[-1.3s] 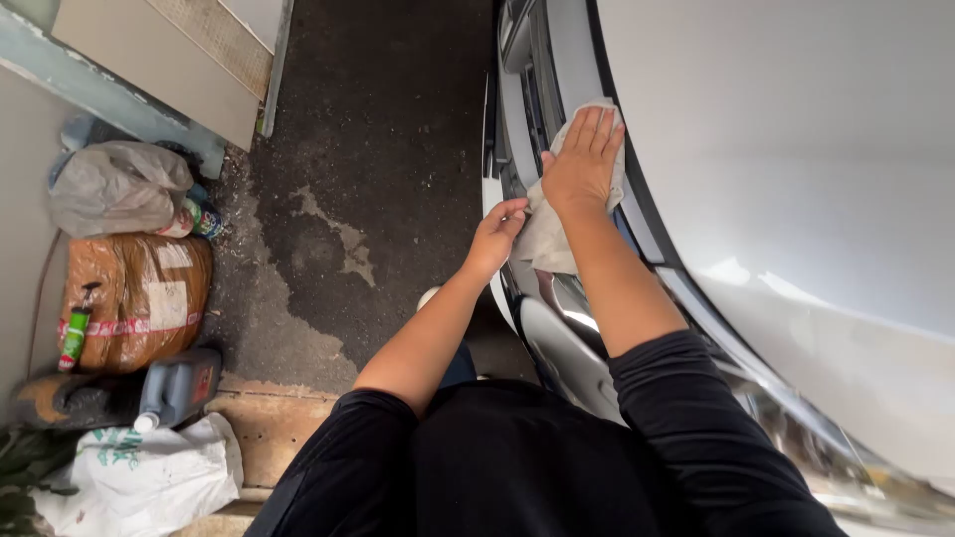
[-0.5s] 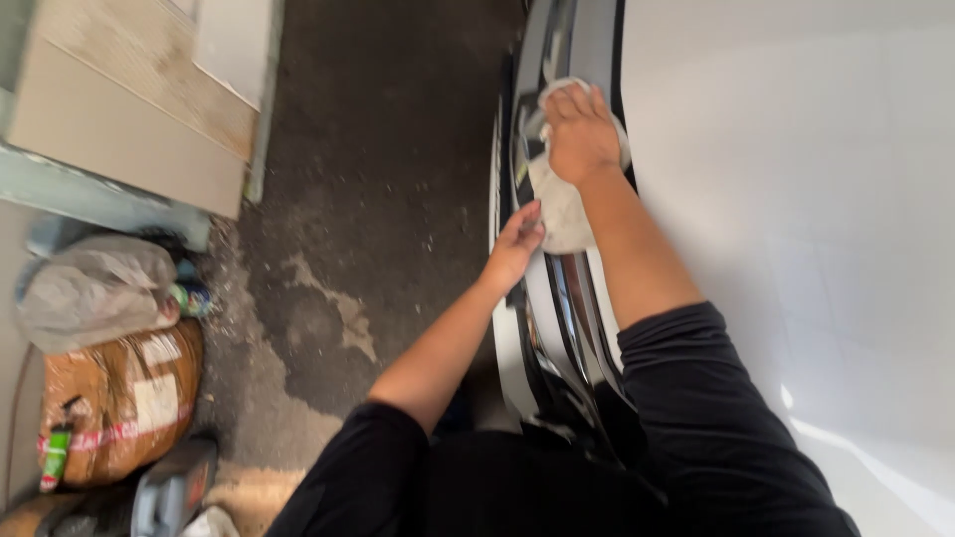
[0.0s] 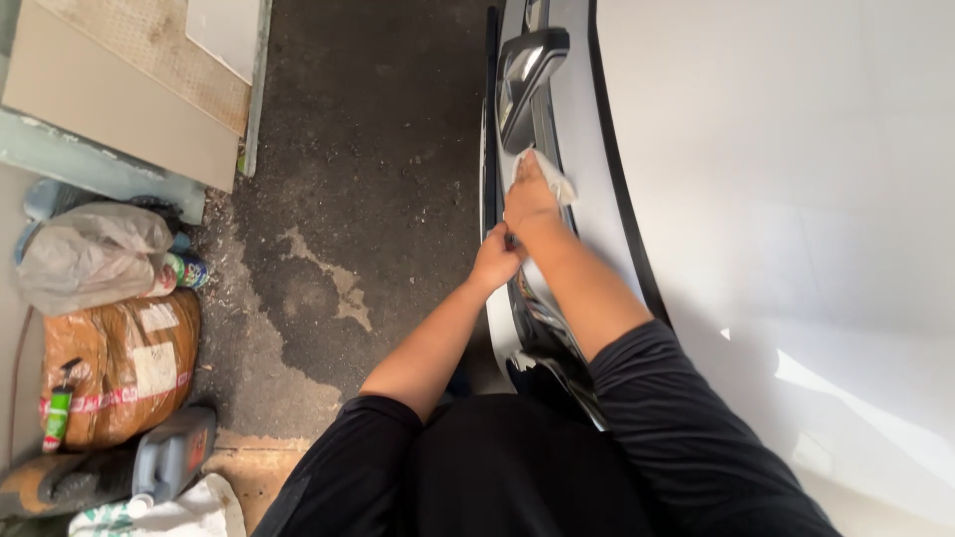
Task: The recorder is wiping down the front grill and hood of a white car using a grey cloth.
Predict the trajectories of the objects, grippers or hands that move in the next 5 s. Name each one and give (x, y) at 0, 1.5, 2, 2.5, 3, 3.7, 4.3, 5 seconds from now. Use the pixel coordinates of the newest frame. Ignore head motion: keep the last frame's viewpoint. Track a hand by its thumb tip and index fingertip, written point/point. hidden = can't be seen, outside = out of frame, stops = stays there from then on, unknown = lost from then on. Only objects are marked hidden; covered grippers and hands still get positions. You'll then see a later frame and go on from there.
grey cloth: (543, 182) (696, 299) (630, 117) (595, 40) (589, 63) (641, 222) (714, 409) (850, 495)
left hand: (530, 246)/(522, 233) (626, 333)/(621, 297) (567, 165)/(552, 128) (546, 94)/(546, 73) (548, 119)/(545, 102) (580, 269)/(571, 248) (642, 438)/(640, 412) (739, 507)/(781, 486)
right hand: (512, 203)/(520, 179) (658, 271)/(707, 228) (593, 103)/(626, 53) (569, 15)/outside (563, 66)/(580, 33) (601, 223)/(628, 217) (711, 400)/(716, 397) (810, 504)/(843, 482)

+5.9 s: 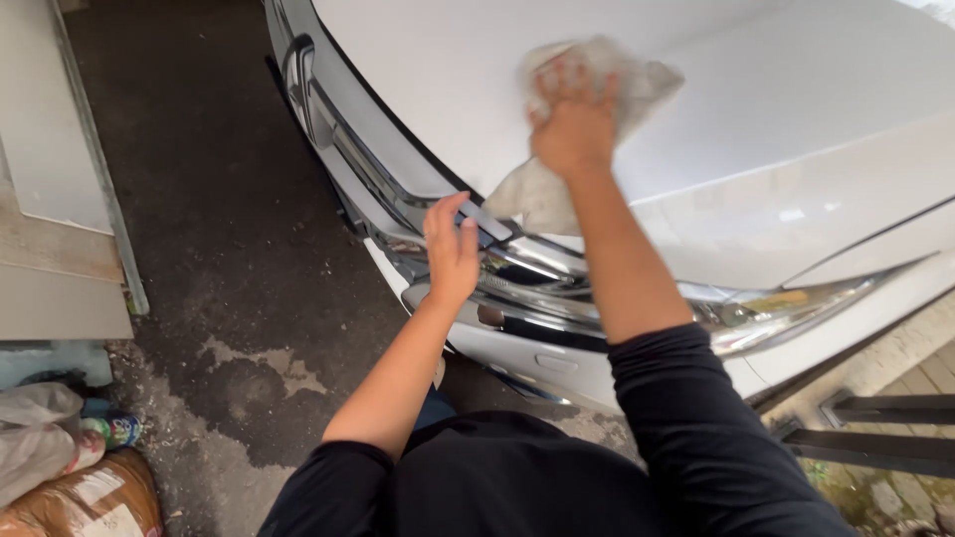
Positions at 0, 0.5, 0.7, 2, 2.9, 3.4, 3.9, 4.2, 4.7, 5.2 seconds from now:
grey cloth: (579, 131) (527, 226) (496, 225) (314, 12) outside outside outside outside outside outside
left hand: (475, 222)/(470, 197) (438, 209)/(444, 198) (423, 232)/(430, 222) (261, 48)/(273, 46) outside outside outside outside (258, 12)/(273, 23) outside
right hand: (531, 110)/(539, 73) (494, 276)/(480, 240) (457, 249)/(456, 206) (279, 18)/outside outside outside outside outside outside outside

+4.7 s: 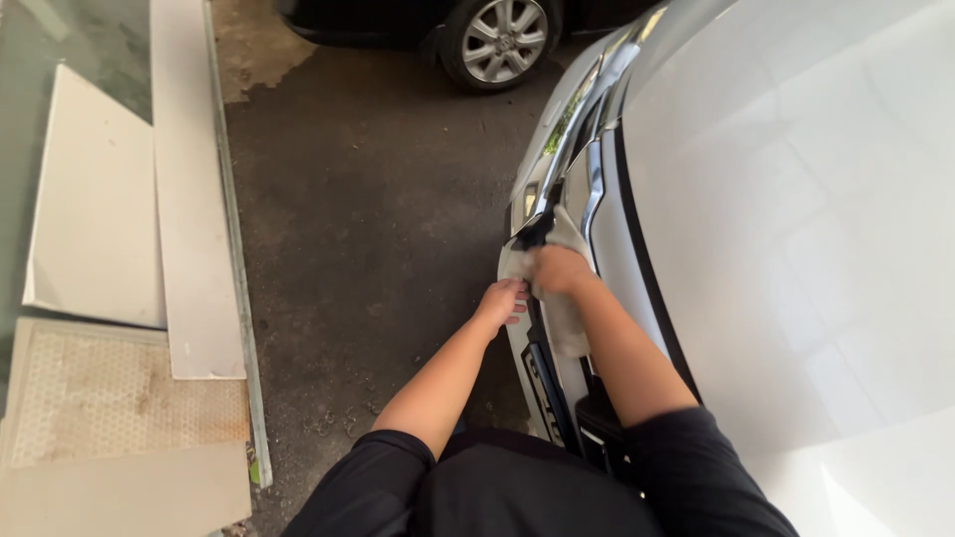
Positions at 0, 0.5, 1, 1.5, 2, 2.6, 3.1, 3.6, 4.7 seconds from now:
grey cloth: (560, 276) (472, 229) (573, 161) (583, 117) (621, 50) (637, 29) (619, 25) (598, 3) outside
left hand: (523, 279)/(530, 282) (444, 235)/(439, 228) (505, 219)/(506, 217) (511, 158)/(519, 161) (555, 85)/(563, 87) (594, 44)/(602, 48) (581, 39)/(591, 46) outside/(612, 10) outside
right hand: (535, 263)/(534, 263) (516, 208)/(516, 206) (569, 135)/(622, 122) (560, 129)/(598, 93) (607, 58)/(641, 19) (631, 19)/(666, 2) (607, 25)/(625, 19) outside outside

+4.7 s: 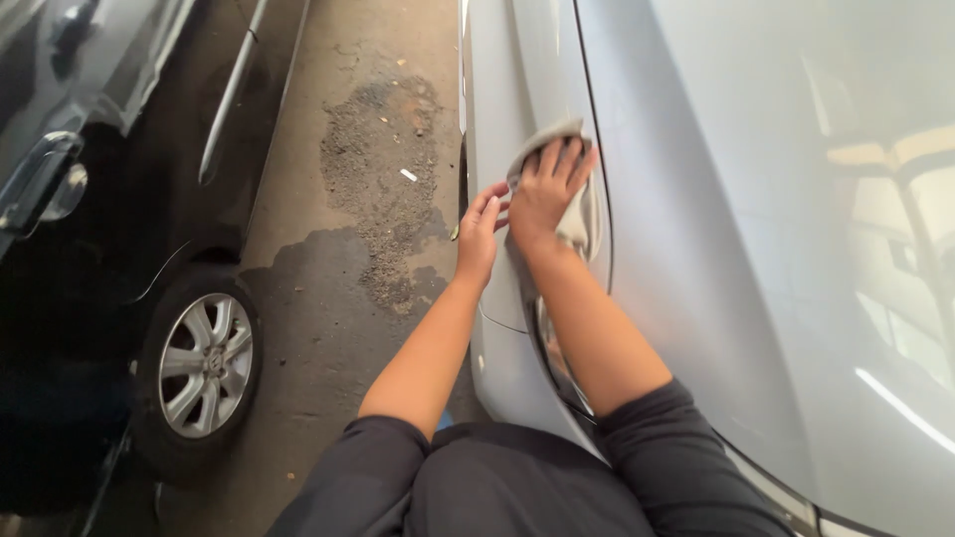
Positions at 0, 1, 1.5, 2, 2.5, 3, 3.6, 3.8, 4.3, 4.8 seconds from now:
grey cloth: (560, 182) (505, 134) (527, 271) (494, 408) (513, 441) (655, 481) outside outside outside outside
left hand: (495, 196)/(505, 181) (462, 156)/(472, 154) (490, 264)/(495, 265) (492, 358)/(496, 360) (511, 384)/(534, 359) (580, 447)/(615, 445) outside outside outside outside
right hand: (523, 168)/(539, 147) (467, 141)/(476, 111) (494, 264)/(505, 233) (512, 391)/(526, 378) (559, 482)/(562, 464) (639, 451)/(670, 464) outside outside outside outside

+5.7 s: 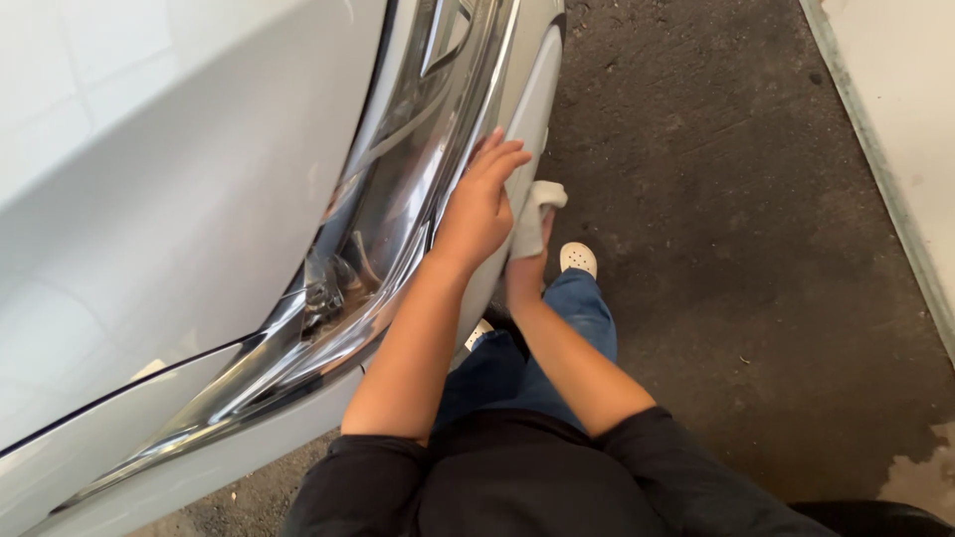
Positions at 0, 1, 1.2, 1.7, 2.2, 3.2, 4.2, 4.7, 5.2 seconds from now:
grey cloth: (537, 213) (532, 246) (528, 122) (524, 288) (439, 266) (505, 233) outside (554, 2) outside
left hand: (498, 184)/(526, 158) (478, 215)/(501, 184) (463, 217)/(482, 187) (516, 232)/(529, 210) (389, 276)/(361, 217) (466, 233)/(480, 197) (538, 12)/outside outside outside
right hand: (532, 219)/(536, 196) (467, 252)/(480, 216) (507, 144)/(515, 110) (525, 258)/(511, 244) (439, 307)/(433, 264) (446, 252)/(475, 198) outside outside outside

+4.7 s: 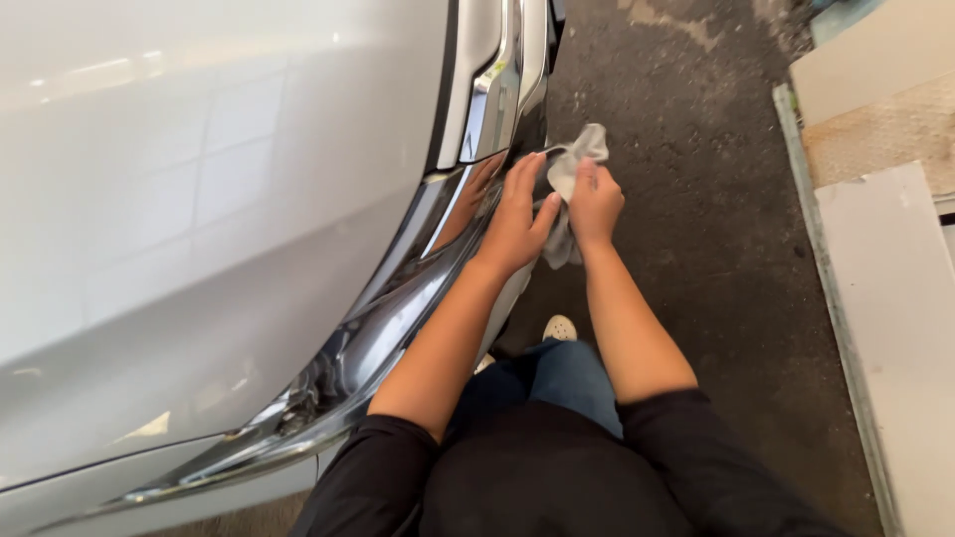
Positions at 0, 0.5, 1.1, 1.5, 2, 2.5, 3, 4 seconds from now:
grey cloth: (571, 182) (498, 74) outside (529, 34) outside (540, 129) (550, 19) outside
left hand: (555, 198)/(542, 156) (517, 88)/(485, 51) outside (529, 25)/outside (532, 19)/outside (532, 60)/(521, 36) (524, 7)/outside outside
right hand: (585, 159)/(581, 173) (460, 102)/(467, 59) outside (481, 84)/(486, 27) outside (525, 91)/(515, 99) outside/(566, 27) outside

